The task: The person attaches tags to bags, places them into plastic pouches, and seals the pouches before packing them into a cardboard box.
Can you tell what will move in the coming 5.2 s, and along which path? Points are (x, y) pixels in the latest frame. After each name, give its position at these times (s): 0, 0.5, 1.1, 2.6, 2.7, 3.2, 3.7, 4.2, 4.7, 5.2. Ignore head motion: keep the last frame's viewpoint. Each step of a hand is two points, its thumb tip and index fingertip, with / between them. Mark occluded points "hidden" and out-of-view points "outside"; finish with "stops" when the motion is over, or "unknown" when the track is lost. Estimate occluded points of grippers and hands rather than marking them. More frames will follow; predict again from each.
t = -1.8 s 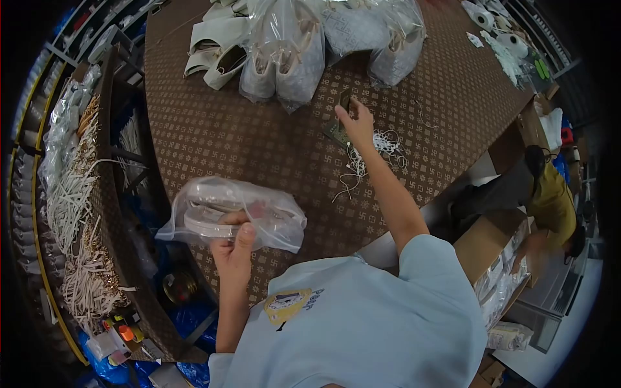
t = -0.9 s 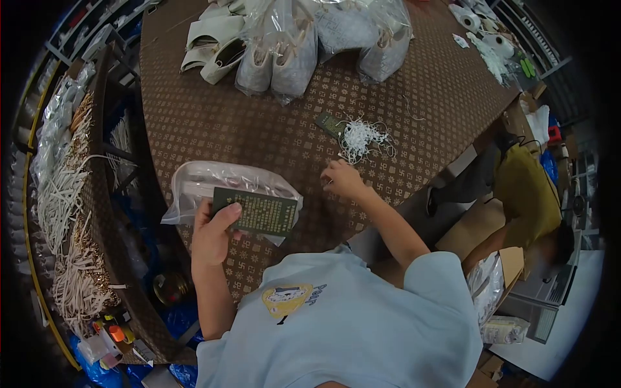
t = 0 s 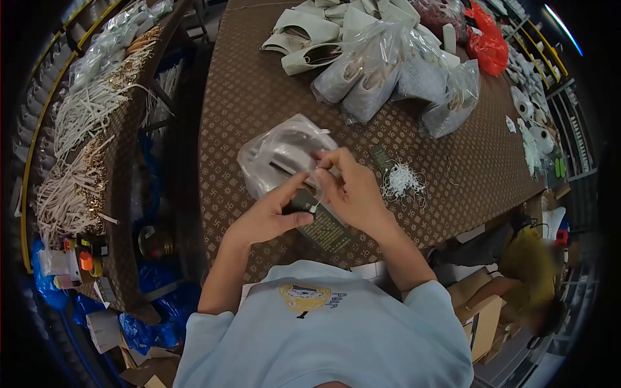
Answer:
dark green printed tag: (320, 223) (314, 209) hidden (315, 254) (346, 252) (388, 217) stops
white tag string: (315, 184) (336, 195) (331, 200) hidden hidden (333, 177) stops
white handbag in clear pouch: (361, 73) (361, 73) (361, 73) (361, 73) (361, 73) (361, 73) (361, 73) (361, 73) (368, 72) (403, 85)
white handbag in clear pouch: (422, 73) (422, 73) (422, 73) (422, 73) (422, 73) (422, 73) (435, 77) (484, 108) (491, 99) (491, 99)
white handbag in clear pouch: (452, 102) (452, 102) (452, 102) (452, 102) (452, 102) (452, 102) (484, 130) (501, 123) (500, 148) (500, 148)
left hand: (311, 220)/(316, 183) (305, 213)/(305, 184) (318, 218)/(325, 200) (323, 244)/(329, 236) (358, 240)/(361, 232) (429, 133)/(411, 124) (423, 93)/(412, 88) (475, 126)/(465, 117) (391, 61)/(357, 40) (402, 80)/(390, 59)
right hand: (321, 174)/(325, 166) (341, 199)/(348, 191) (335, 208)/(343, 200) (374, 194)/(376, 195) (386, 193)/(392, 190) (442, 109)/(470, 104) (498, 140)/(503, 139) (504, 141)/(511, 135) (407, 51)/(414, 16) (439, 56)/(439, 51)

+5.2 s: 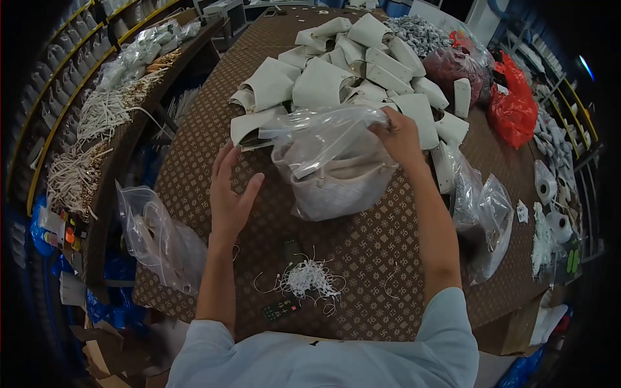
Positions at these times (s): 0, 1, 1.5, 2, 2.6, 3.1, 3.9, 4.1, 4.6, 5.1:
white handbag in clear pouch: (163, 242) (181, 239) (218, 301) (275, 366) (270, 376) outside (354, 190) (350, 182) (316, 234) (316, 234)
white handbag in clear pouch: (335, 165) (453, 208) stops
white handbag in clear pouch: hidden hidden outside outside (265, 384) outside (391, 164) stops
left hand: (254, 177)/(237, 150) (170, 230)/(134, 210) (195, 300)/(209, 266) (274, 373)/(298, 357) (274, 384)/(293, 378) outside (332, 125)/(338, 112) (331, 154)/(333, 135) (291, 384)/(304, 383) (262, 377)/(267, 373)
right hand: (371, 127)/(378, 118) (265, 271)/(286, 240) (165, 309)/(172, 303) outside (266, 376)/(269, 382) outside (317, 212)/(323, 201) (294, 223)/(314, 210) outside (243, 370)/(232, 370)

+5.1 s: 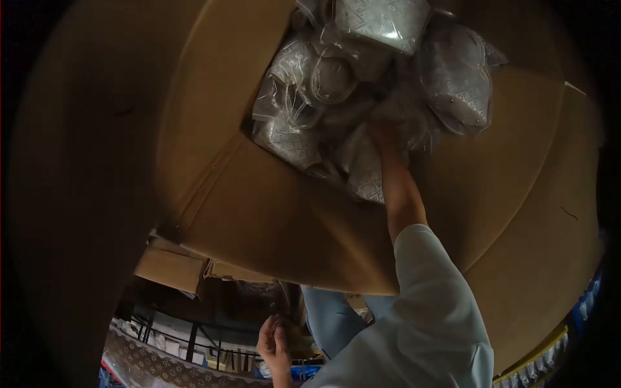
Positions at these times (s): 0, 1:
white handbag in clear pouch: (374, 155) (482, 273)
left hand: (280, 327)/(273, 316) outside
right hand: (362, 123)/(385, 114) (500, 329)/(492, 303)

